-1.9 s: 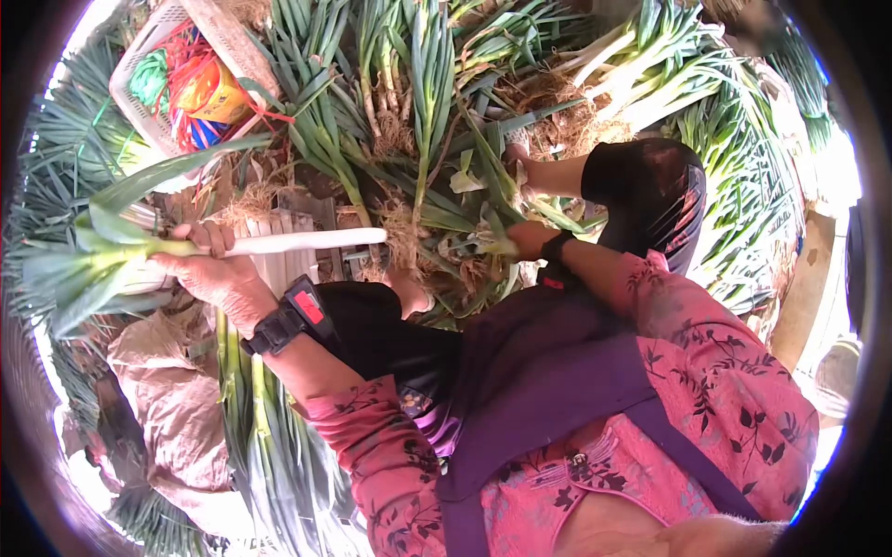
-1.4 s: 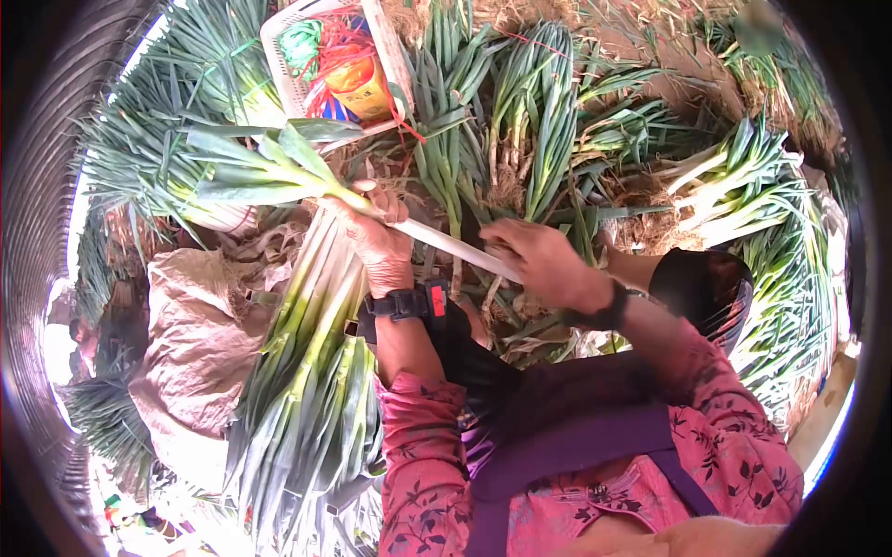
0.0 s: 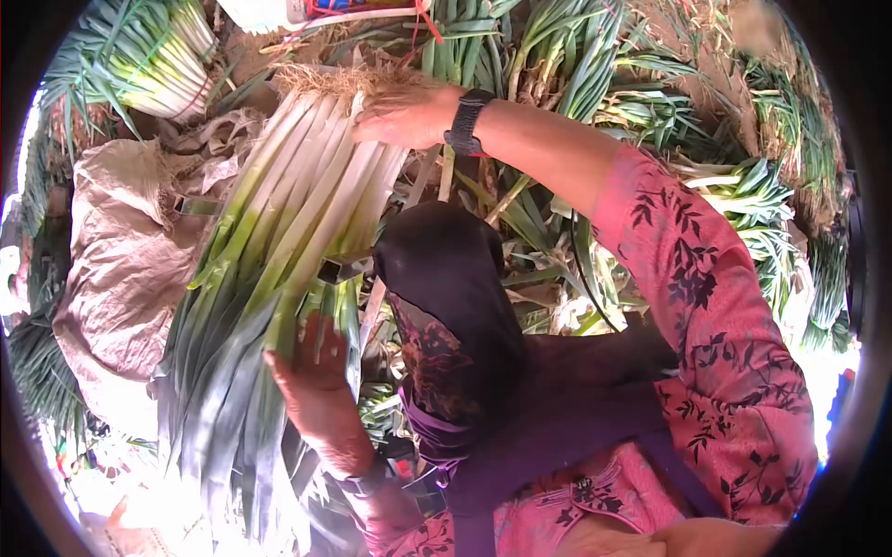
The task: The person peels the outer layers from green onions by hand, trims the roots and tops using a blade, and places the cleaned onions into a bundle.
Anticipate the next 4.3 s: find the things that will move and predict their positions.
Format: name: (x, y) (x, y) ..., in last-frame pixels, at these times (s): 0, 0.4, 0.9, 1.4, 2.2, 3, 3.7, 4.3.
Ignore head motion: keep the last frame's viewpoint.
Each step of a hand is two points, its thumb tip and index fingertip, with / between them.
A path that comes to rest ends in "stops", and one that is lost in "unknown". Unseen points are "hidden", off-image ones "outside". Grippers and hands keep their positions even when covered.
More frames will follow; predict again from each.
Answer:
peeled green onion: (315, 248) (302, 255) (311, 237) (291, 248) (278, 243) stops
left hand: (259, 357)/(294, 318) (299, 334)/(258, 294) (329, 310)/(309, 256) (283, 294)/(272, 242) (312, 304)/(306, 276) (337, 314)/(335, 275) (347, 316)/(339, 277) (323, 313)/(324, 280)
right hand: (382, 132)/(378, 130) (364, 130)/(363, 130) (376, 146)/(366, 135) (367, 154)/(370, 134) (384, 151)/(388, 142) (393, 155)/(390, 152) (382, 186)/(384, 197) (502, 185)/(511, 187)

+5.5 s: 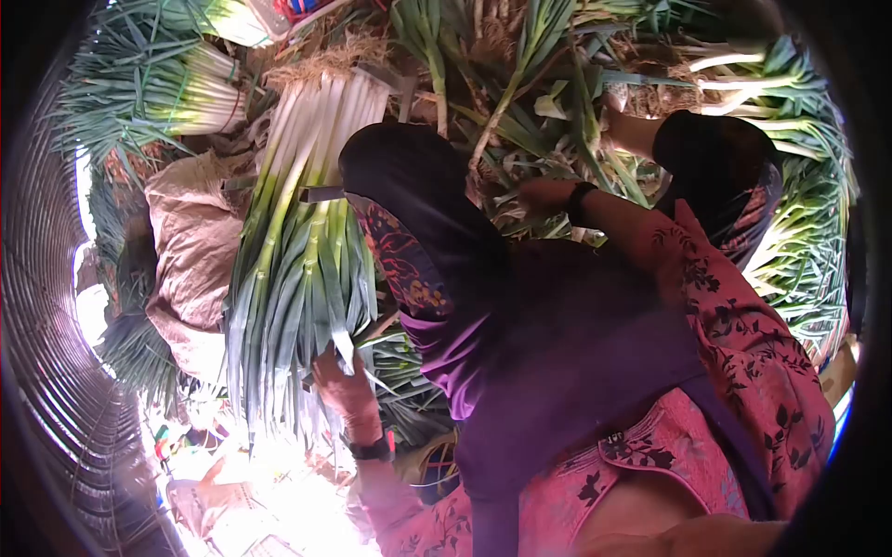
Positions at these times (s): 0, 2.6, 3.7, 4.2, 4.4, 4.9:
left hand: (354, 353)/(323, 344) (295, 380)/(291, 378) (311, 399)/(324, 393) (323, 372)/(328, 378) (394, 373)/(387, 377) (436, 64)/(437, 46)

